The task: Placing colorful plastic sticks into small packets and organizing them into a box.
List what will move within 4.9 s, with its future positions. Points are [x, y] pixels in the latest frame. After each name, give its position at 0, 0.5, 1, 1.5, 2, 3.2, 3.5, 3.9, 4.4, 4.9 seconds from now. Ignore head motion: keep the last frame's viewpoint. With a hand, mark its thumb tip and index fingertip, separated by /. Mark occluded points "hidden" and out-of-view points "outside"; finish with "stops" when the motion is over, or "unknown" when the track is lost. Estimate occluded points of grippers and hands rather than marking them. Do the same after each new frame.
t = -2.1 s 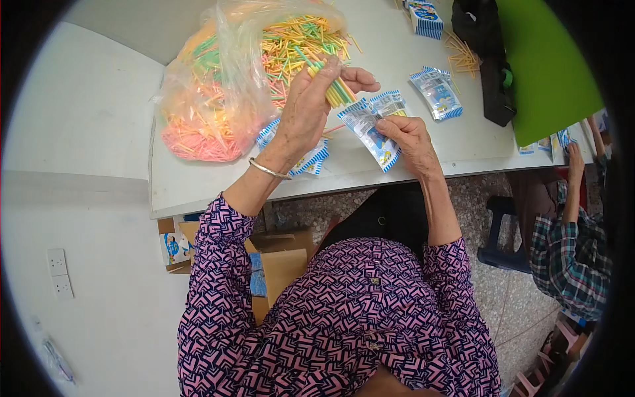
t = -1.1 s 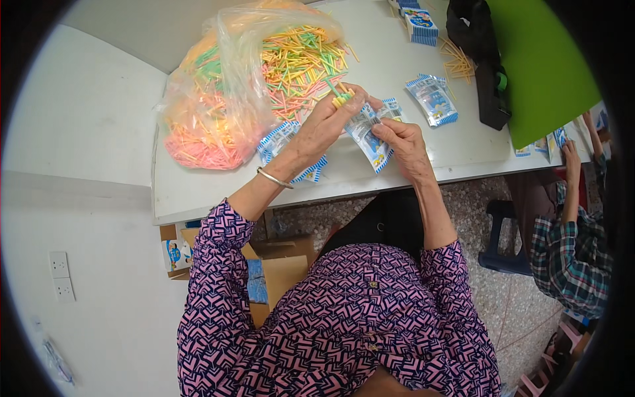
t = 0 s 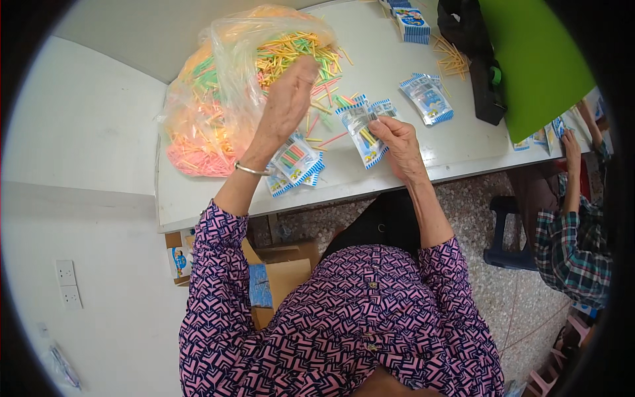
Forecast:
blue-striped plastic packet: [362, 133] [368, 131] [380, 135] [383, 130] [383, 131] [383, 131] [383, 131] hidden hidden hidden
bunch of colorful plastic sticks: [365, 136] [372, 136] [380, 141] [384, 134] [383, 134] [383, 134] [383, 134] hidden hidden hidden
stack of filled blue-striped packets: [294, 163] [294, 163] [294, 163] [294, 163] [285, 160] [296, 161] [299, 161] [359, 131] [384, 134] [392, 126]
left hand: [310, 65]/[311, 62] [366, 116]/[365, 100] [378, 127]/[378, 108] [361, 100]/[354, 80] [268, 179]/[255, 172] [309, 179]/[274, 149] [321, 192]/[279, 159] [378, 167]/[342, 115] [386, 148]/[363, 123] [395, 148]/[378, 111]
right hand: [371, 126]/[364, 124] [385, 124]/[374, 119] [387, 137]/[380, 137] [399, 141]/[402, 129] [308, 151]/[317, 145] [307, 171]/[309, 138] [308, 168]/[308, 143] [362, 146]/[363, 122] [375, 132]/[395, 122] [392, 136]/[398, 108]

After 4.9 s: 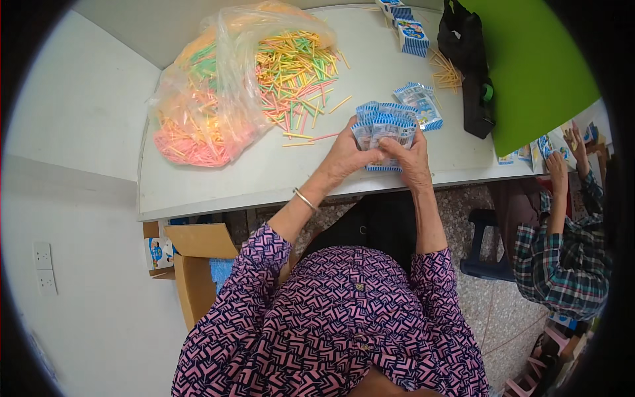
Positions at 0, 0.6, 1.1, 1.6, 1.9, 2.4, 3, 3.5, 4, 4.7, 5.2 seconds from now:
stack of filled blue-striped packets: [385, 130] [361, 139] [366, 144] [211, 181] [227, 303] [244, 293] [236, 291] [232, 292] [232, 292] hidden hidden
blue-striped plastic packet: hidden hidden hidden hidden hidden hidden hidden hidden [413, 104] [377, 131] [362, 149]
left hand: [384, 152]/[370, 115] [367, 167]/[350, 119] [366, 163]/[370, 113] [221, 188]/[209, 159] [227, 302]/[215, 287] [269, 301]/[256, 291] [267, 283]/[254, 274] [253, 289]/[240, 279] [281, 238]/[276, 232] [374, 123]/[371, 122] [355, 134]/[350, 132]
right hand: [382, 141]/[390, 114] [360, 182]/[374, 120] [363, 168]/[371, 134] [370, 165]/[380, 115] [370, 157]/[379, 115] [381, 146]/[388, 111] [382, 144]/[387, 114] [367, 154]/[379, 115] [419, 102]/[430, 99] [386, 138]/[393, 118] [369, 143]/[369, 146]

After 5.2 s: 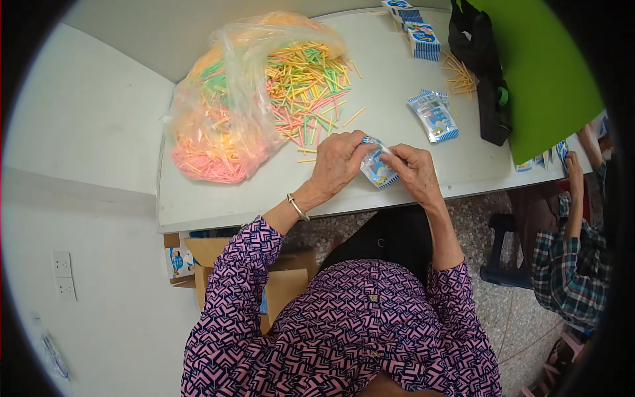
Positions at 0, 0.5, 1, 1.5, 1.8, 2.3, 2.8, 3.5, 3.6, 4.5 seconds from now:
blue-striped plastic packet: [378, 164] [370, 161] [370, 162] [368, 162] [368, 159] [387, 116] [387, 100] [377, 132] [377, 140] [375, 142]
bunch of colorful plastic sticks: hidden hidden hidden hidden [301, 74] [316, 82] [355, 111] [338, 83] [350, 87] [378, 149]
left hand: [370, 148]/[365, 147] [292, 75]/[293, 67] [294, 107]/[323, 86] [309, 94]/[319, 86] [310, 96]/[317, 85] [318, 74]/[323, 80] [364, 99]/[355, 98] [324, 58]/[335, 62] [338, 59]/[350, 64] [380, 128]/[378, 117]
right hand: [384, 157]/[385, 160] [382, 157]/[384, 160] [384, 158]/[385, 163] [382, 158]/[385, 162] [381, 157]/[383, 160] [393, 123]/[386, 124] [382, 107]/[376, 105] [388, 134]/[383, 137] [388, 140]/[383, 144] [391, 145]/[383, 144]

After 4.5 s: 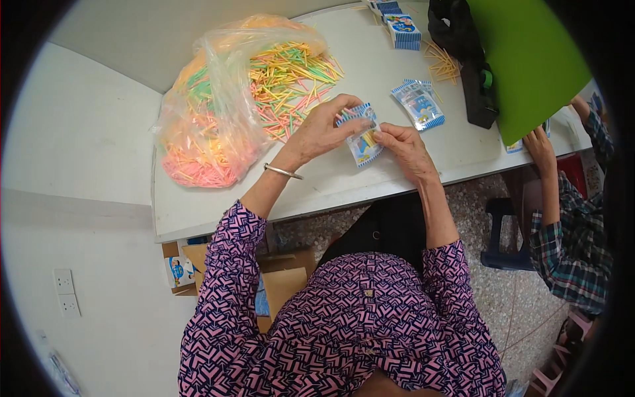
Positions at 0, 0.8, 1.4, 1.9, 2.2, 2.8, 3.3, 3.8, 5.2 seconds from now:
blue-striped plastic packet: [360, 135] [392, 129] [385, 132] [375, 143] [375, 146] [379, 129] [374, 127] hidden [376, 124]
bunch of colorful plastic sticks: [363, 142] [390, 134] [385, 136] [375, 150] [374, 153] [381, 134] [373, 125] hidden [376, 125]
few pink and yellow plastic sticks: hidden hidden [339, 113] [362, 107] [366, 114] hidden hidden hidden hidden
blue-striped plastic packet: hidden hidden hidden hidden hidden [414, 101] [412, 101] [376, 133] [347, 161]
left hand: [363, 121]/[361, 111] [334, 133]/[337, 126] [327, 129]/[331, 122] [362, 104]/[361, 90] [365, 113]/[364, 105] [377, 119]/[374, 102] [378, 109]/[367, 92] [371, 125]/[375, 119] [315, 75]/[318, 68]
right hand: [376, 136]/[368, 136] [396, 132]/[388, 137] [390, 136]/[382, 143] [382, 147]/[373, 150] [380, 148]/[370, 150] [398, 126]/[400, 119] [426, 102]/[432, 94] [385, 136]/[386, 133] [360, 157]/[365, 158]

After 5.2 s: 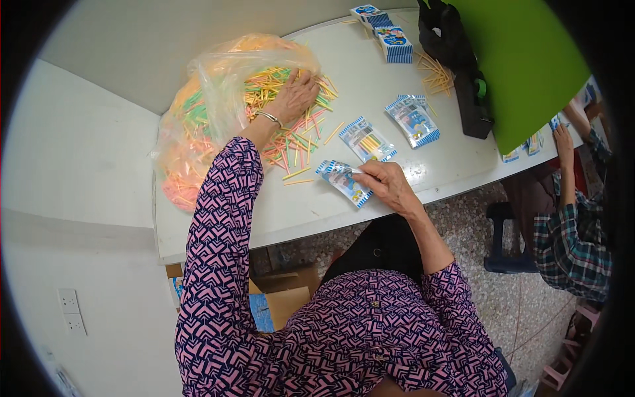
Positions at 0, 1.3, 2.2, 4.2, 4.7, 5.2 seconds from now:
blue-striped plastic packet: [344, 183] [349, 105] [374, 137] [402, 152] [401, 156] [386, 154]
bunch of colorful plastic sticks: hidden [328, 131] [308, 133] [402, 151] [400, 157] [386, 154]
left hand: [310, 94]/[313, 86] [327, 110]/[334, 111] [315, 122]/[330, 132] [333, 136]/[336, 131] [322, 111]/[328, 103] [342, 93]/[336, 67]
right hand: [357, 177]/[362, 178] [349, 108]/[345, 104] [383, 135]/[379, 137] [413, 151]/[405, 144] [410, 154]/[402, 147] [396, 156]/[390, 155]

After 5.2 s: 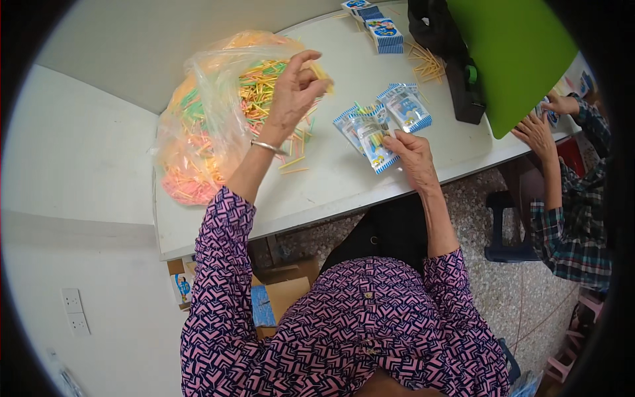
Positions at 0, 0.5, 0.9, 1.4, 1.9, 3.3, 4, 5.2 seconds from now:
blue-striped plastic packet: [376, 140] [366, 143] [364, 145] [365, 145] [367, 148] hidden hidden [374, 164]
bunch of colorful plastic sticks: [376, 141] [369, 145] [366, 151] [367, 151] [370, 153] hidden hidden hidden
blue-striped plastic packet: hidden [403, 108] [403, 108] [403, 108] [399, 107] [363, 160] [356, 153] [356, 130]
left hand: [329, 83]/[322, 59] [349, 113]/[352, 106] [365, 135]/[363, 110] [365, 137]/[363, 113] [361, 138]/[353, 116] [353, 143]/[355, 136] [262, 94]/[272, 80] [280, 83]/[276, 84]
right hand: [385, 142]/[380, 142] [377, 148]/[370, 145] [368, 149]/[361, 147] [370, 153]/[363, 150] [410, 111]/[419, 101] [370, 151]/[374, 151] [368, 148]/[374, 151] [368, 128]/[377, 144]

